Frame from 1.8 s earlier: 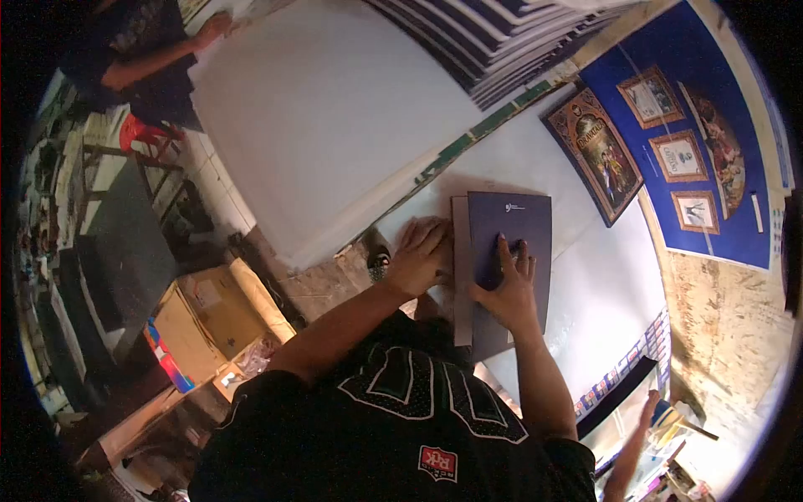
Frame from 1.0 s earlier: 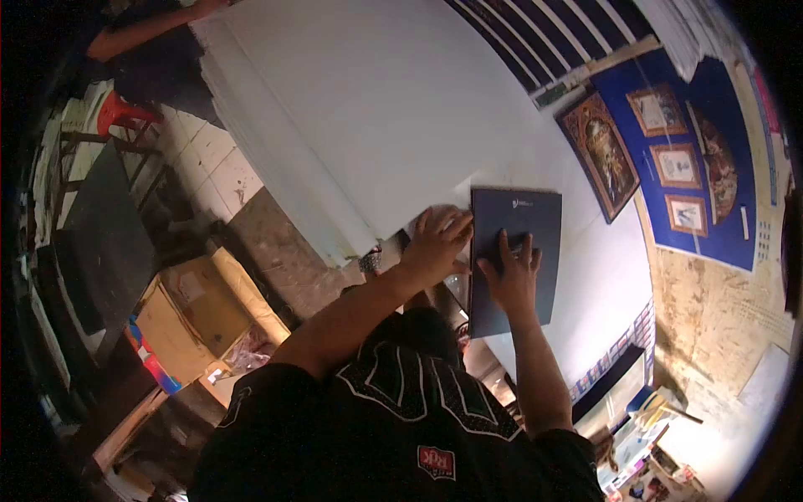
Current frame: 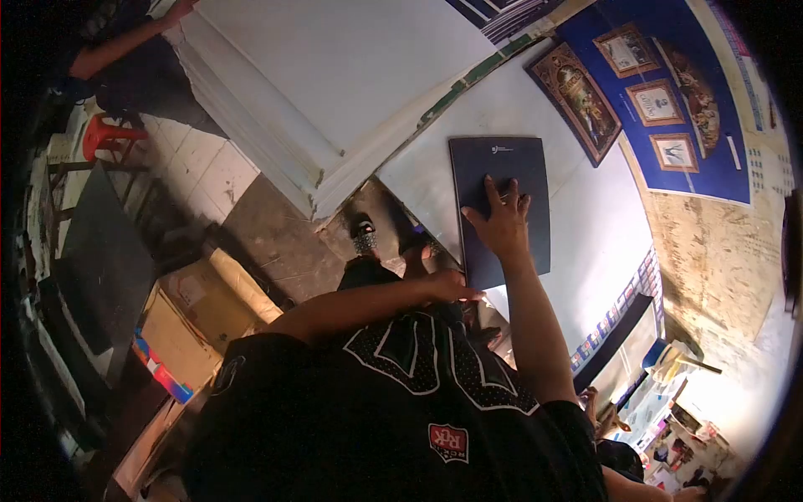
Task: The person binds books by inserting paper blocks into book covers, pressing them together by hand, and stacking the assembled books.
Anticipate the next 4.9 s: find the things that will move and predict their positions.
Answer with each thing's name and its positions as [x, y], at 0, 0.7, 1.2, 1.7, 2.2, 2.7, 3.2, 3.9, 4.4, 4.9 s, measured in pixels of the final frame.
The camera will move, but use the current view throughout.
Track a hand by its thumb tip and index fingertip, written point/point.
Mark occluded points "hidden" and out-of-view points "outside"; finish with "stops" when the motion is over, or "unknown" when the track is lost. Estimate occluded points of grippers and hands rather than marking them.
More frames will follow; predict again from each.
navy Dravatala hardcover book: [501, 211] [582, 225] [563, 214] [581, 197] [588, 206] [604, 153] [590, 99] stops
left hand: [477, 296]/[455, 296] [465, 242]/[472, 220] [508, 206]/[506, 207] [528, 182]/[523, 183] [596, 144]/[587, 103] [609, 235]/[624, 208] [430, 246]/[415, 225] [513, 147]/[499, 148] [544, 87]/[564, 51] [545, 88]/[563, 49]
right hand: [468, 208]/[492, 174] [623, 262]/[643, 235] [606, 258]/[615, 237] [610, 250]/[620, 240] [602, 240]/[605, 221] [609, 188]/[611, 179] [580, 94]/[570, 92] [591, 179]/[582, 192] [599, 166]/[606, 174] [595, 161]/[602, 163]

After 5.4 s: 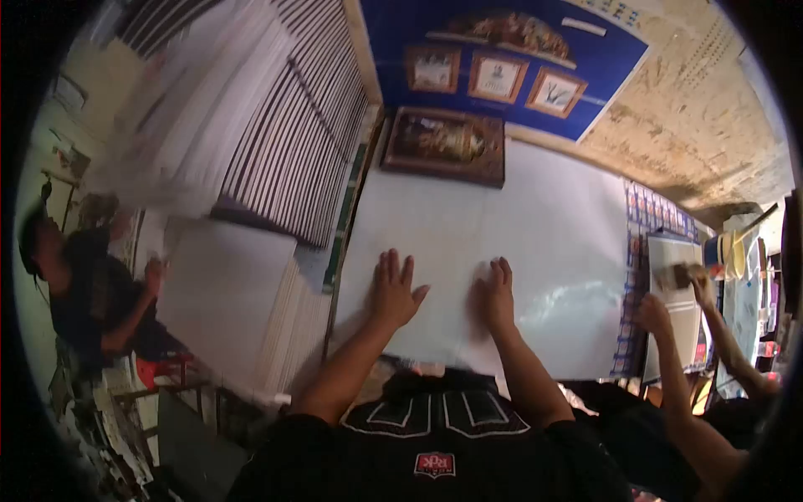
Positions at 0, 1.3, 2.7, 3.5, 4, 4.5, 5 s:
navy Dravatala book cover: [674, 305] [674, 305] [575, 308] [461, 261] stops
white paper block: [226, 295] [226, 295] [226, 295] [226, 295] [226, 295] [299, 340] [484, 299]
left hand: [424, 283]/[408, 254] [414, 339]/[400, 306] [537, 261]/[536, 266] [410, 260]/[403, 245] [367, 401]/[369, 374] [349, 389]/[350, 382] [383, 287]/[386, 267]
right hand: [482, 276]/[495, 259] [485, 397]/[492, 398] [623, 270]/[623, 268] [525, 232]/[538, 218] [271, 368]/[237, 333] [373, 368]/[357, 355] [589, 306]/[587, 291]

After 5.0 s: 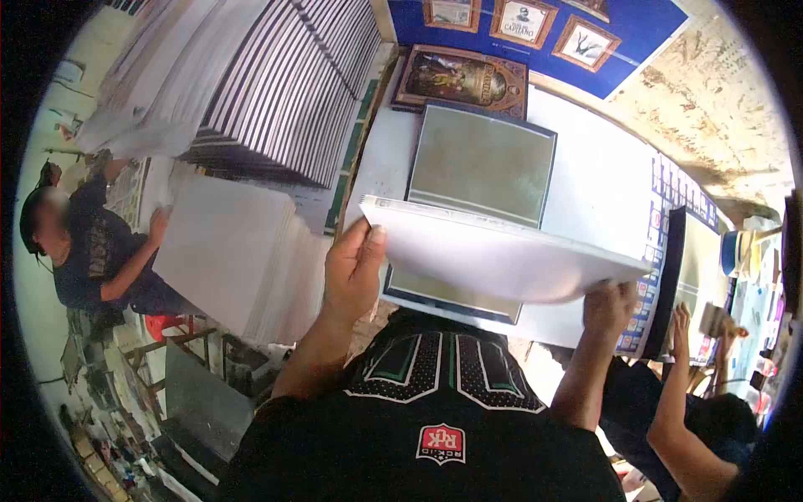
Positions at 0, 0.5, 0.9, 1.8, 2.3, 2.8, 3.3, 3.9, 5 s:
white paper block: [496, 251] [484, 262] [469, 272] [465, 255] [468, 252] [468, 255] [469, 257] [465, 262] [461, 261]
left hand: [380, 230]/[387, 207] [406, 236]/[403, 222] [400, 247]/[396, 243] [398, 235]/[391, 231] [399, 234]/[393, 230] [398, 234]/[392, 230] [399, 233]/[390, 227] [393, 237]/[384, 232] [401, 233]/[391, 224]
right hand: [609, 276]/[609, 258] [557, 270]/[561, 265] [536, 270]/[539, 269] [533, 264]/[535, 261] [533, 262]/[534, 257] [532, 266]/[535, 262] [533, 265]/[537, 258] stops

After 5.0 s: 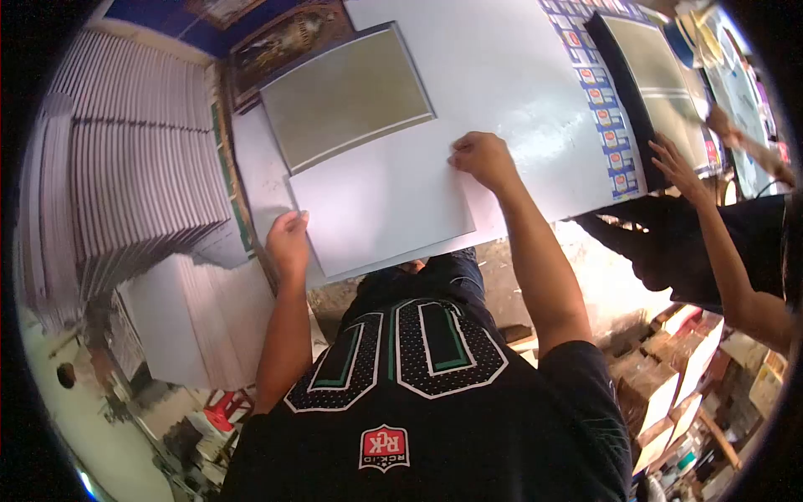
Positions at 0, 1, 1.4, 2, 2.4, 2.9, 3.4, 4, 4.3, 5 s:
white paper block: [380, 201] [375, 199] [374, 203] [379, 194] [387, 195] [380, 193] [375, 194] [367, 190] [371, 184] [362, 199]
left hand: [305, 213]/[294, 211] [303, 211]/[294, 208] [304, 213]/[288, 205] [304, 214]/[292, 210] [301, 215]/[291, 213] [302, 215]/[292, 211] [312, 208]/[291, 189] [371, 190]/[348, 168] [367, 189]/[345, 168] [372, 260]/[365, 236]
right hand: [454, 156]/[457, 146] [453, 148]/[456, 144] [454, 149]/[458, 144] [455, 153]/[458, 141] [456, 151]/[455, 136] [456, 144]/[448, 138] [436, 145]/[438, 121] [383, 180]/[368, 160] [387, 178]/[369, 156] [395, 33]/[402, 21]

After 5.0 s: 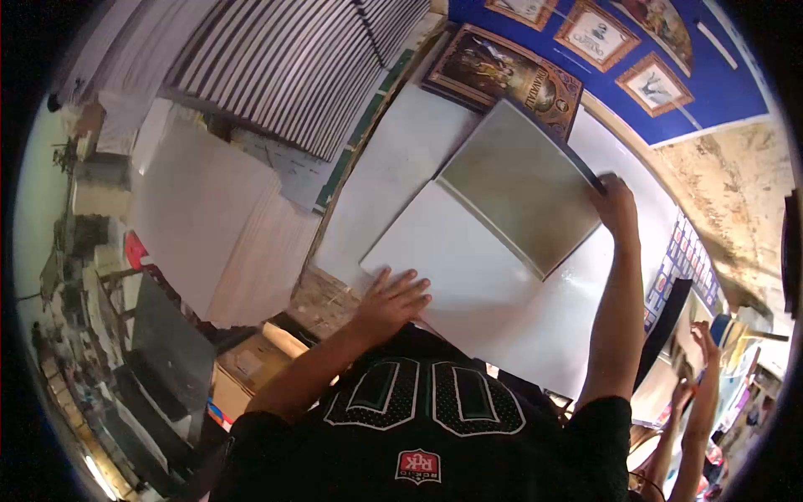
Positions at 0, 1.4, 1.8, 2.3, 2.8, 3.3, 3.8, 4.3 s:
navy Dravatala book cover: [489, 227] [488, 230] [436, 268] [428, 269] [425, 270] [447, 262] [434, 272] [444, 290]
white paper block: [449, 266] [444, 266] [400, 289] hidden hidden hidden hidden hidden
left hand: [414, 314]/[426, 294] [390, 291]/[404, 281] [387, 295]/[383, 270] [387, 294]/[366, 260] [383, 296]/[361, 260] [440, 337]/[430, 339] [448, 348]/[440, 336] [372, 272]/[382, 265]
right hand: [589, 184]/[600, 179] [571, 206]/[531, 205] [401, 308]/[406, 239] [392, 295]/[395, 247] [388, 294]/[396, 247] unknown

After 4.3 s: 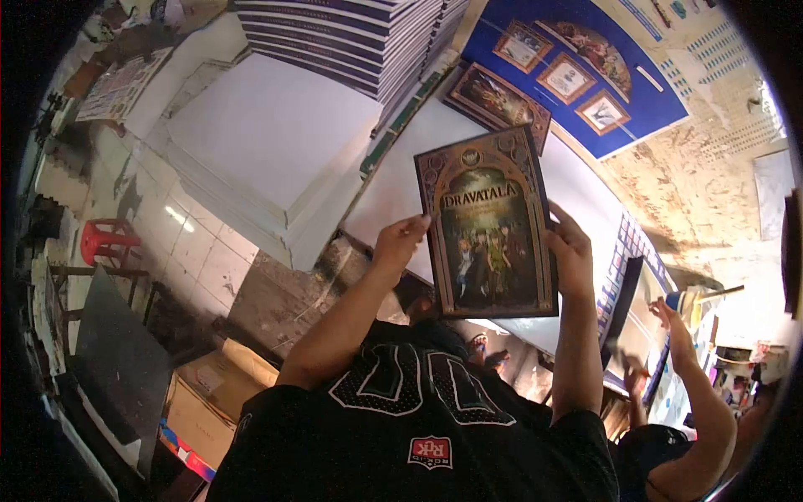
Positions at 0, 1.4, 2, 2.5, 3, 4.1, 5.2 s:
navy Dravatala book cover: [487, 226] [504, 103] stops
navy Dravatala book cover: [640, 326] [640, 326] [640, 326] [640, 326] [640, 326] [551, 273] [505, 185]
left hand: [423, 218]/[423, 220] [444, 228]/[441, 204] [446, 230]/[442, 206] [433, 236]/[437, 212] [435, 236]/[437, 215] [531, 210]/[528, 215] [386, 272]/[379, 269]
right hand: [545, 230]/[545, 200] [492, 131]/[489, 101] [495, 138]/[504, 128] [527, 269]/[535, 266] [490, 254]/[493, 261] [593, 259]/[595, 257] [328, 207]/[306, 168]

